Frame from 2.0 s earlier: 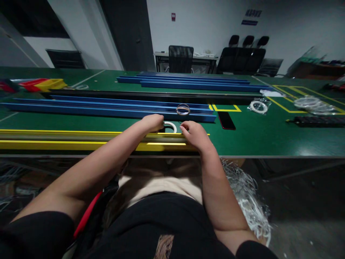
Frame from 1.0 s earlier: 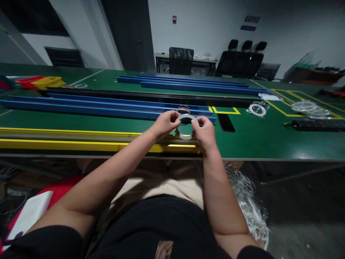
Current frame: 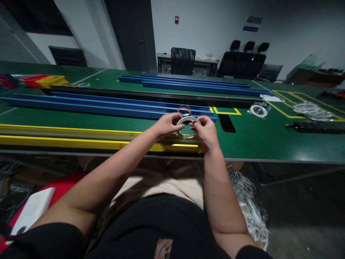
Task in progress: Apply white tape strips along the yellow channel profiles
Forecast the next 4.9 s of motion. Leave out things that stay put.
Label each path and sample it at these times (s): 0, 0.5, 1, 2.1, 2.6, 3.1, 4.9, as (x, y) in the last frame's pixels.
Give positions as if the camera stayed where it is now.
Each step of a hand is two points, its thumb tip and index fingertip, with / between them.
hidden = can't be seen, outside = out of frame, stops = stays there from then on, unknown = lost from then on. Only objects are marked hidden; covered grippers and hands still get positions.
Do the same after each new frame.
white tape roll: (187, 127) (186, 128) (191, 127) (194, 126) (188, 132) (200, 126) (189, 131)
left hand: (186, 127)/(184, 123) (186, 118)/(186, 120) (186, 119)/(185, 117) (183, 127)/(185, 123) (185, 129)/(185, 122) (183, 124)/(182, 117) unknown
right hand: (192, 120)/(197, 121) (191, 120)/(193, 121) (195, 120)/(197, 120) (198, 119)/(200, 121) (186, 128)/(193, 127) (197, 122)/(205, 122) (190, 124)/(192, 124)

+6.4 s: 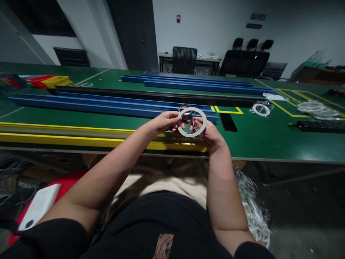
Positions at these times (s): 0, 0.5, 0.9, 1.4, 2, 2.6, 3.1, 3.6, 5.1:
white tape roll: (192, 122) (190, 122) (189, 121) (188, 118) (188, 113) (187, 117) (188, 122) (189, 129) (189, 128)
left hand: (183, 119)/(187, 120) (182, 116)/(185, 118) (182, 116)/(186, 116) (182, 113)/(185, 113) (179, 111)/(182, 110) (179, 112)/(185, 110) (181, 115)/(186, 115) (183, 121)/(187, 123) (184, 120)/(184, 119)
right hand: (194, 120)/(190, 121) (196, 118)/(196, 120) (201, 115)/(202, 117) (205, 112)/(204, 115) (191, 122)/(194, 120) (192, 128)/(194, 125) (198, 131)/(193, 127) (190, 124)/(193, 121) (183, 126)/(184, 122)

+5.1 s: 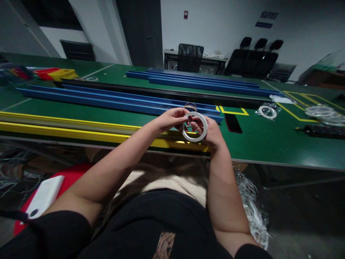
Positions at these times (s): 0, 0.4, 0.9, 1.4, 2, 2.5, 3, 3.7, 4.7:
white tape roll: (195, 127) (195, 130) (193, 128) (190, 129) (189, 131) (188, 132) (184, 131) (154, 120) (154, 122)
thin brown cardboard ring: hidden hidden hidden hidden hidden hidden hidden (195, 130) (201, 118)
left hand: (190, 119)/(190, 117) (193, 122)/(190, 118) (192, 119)/(191, 115) (194, 124)/(189, 117) (189, 125)/(190, 125) (188, 126)/(187, 126) (186, 124)/(184, 125) (155, 112)/(155, 111) (196, 120)/(195, 120)
right hand: (190, 124)/(190, 120) (190, 123)/(191, 123) (190, 121)/(192, 124) (192, 122)/(191, 120) (192, 124)/(192, 125) (191, 125)/(189, 127) (189, 125)/(187, 129) (205, 135)/(210, 137) (225, 123)/(222, 123)

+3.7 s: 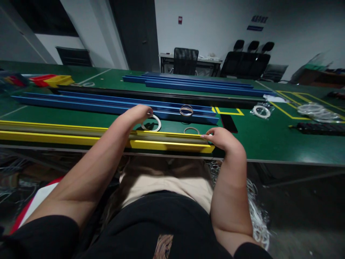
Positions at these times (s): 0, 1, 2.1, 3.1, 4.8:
thin brown cardboard ring: (191, 132) (197, 120) (189, 125) (184, 98) hidden
crumpled white tape strip: hidden (211, 124) (196, 124) (203, 121) (222, 126)
left hand: (152, 115)/(152, 115) (192, 122)/(191, 122) (198, 122)/(196, 122) (178, 96)/(178, 99) (169, 103)/(158, 94)
right hand: (202, 136)/(206, 137) (220, 124)/(217, 124) (192, 127)/(196, 133) (210, 121)/(211, 129) (221, 123)/(226, 101)

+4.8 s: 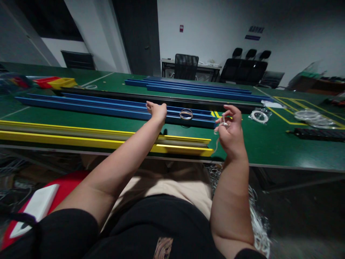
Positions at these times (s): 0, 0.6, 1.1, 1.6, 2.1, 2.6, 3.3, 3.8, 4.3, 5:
crumpled white tape strip: (220, 129) (197, 124) (191, 116) (189, 107) (190, 112) (202, 116) (330, 142) (322, 155) (328, 139) (330, 151)
left hand: (169, 106)/(159, 98) (193, 129)/(198, 128) (192, 116)/(193, 113) (189, 108)/(186, 103) (190, 114)/(189, 110) (193, 120)/(197, 114) (193, 121)/(197, 118) (194, 125)/(197, 122) (194, 128)/(198, 125) (193, 129)/(197, 126)
right hand: (219, 127)/(225, 106) (195, 124)/(199, 109) (208, 119)/(207, 116) (221, 116)/(219, 116) (189, 120)/(191, 114) (202, 119)/(204, 115) (324, 140)/outside (319, 136)/(324, 138) (302, 137)/(320, 126) (312, 136)/(313, 139)

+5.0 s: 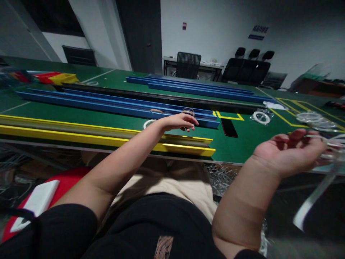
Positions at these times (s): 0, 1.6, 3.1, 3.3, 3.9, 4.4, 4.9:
white tape roll: (152, 125) (152, 125) (152, 125) (152, 125) (152, 125) (154, 125) (145, 123)
crumpled white tape strip: (334, 154) (327, 135) (327, 177) (325, 192) hidden hidden hidden
left hand: (195, 128)/(199, 125) (194, 131)/(198, 129) (192, 133)/(196, 131) (192, 133)/(196, 131) (192, 115)/(195, 114) (155, 132)/(150, 130) (143, 129)/(139, 127)
right hand: (317, 139)/(317, 141) (313, 138)/(320, 134) outside outside/(335, 130) (326, 136)/(300, 139) (228, 114)/(219, 125) (181, 136)/(180, 135)

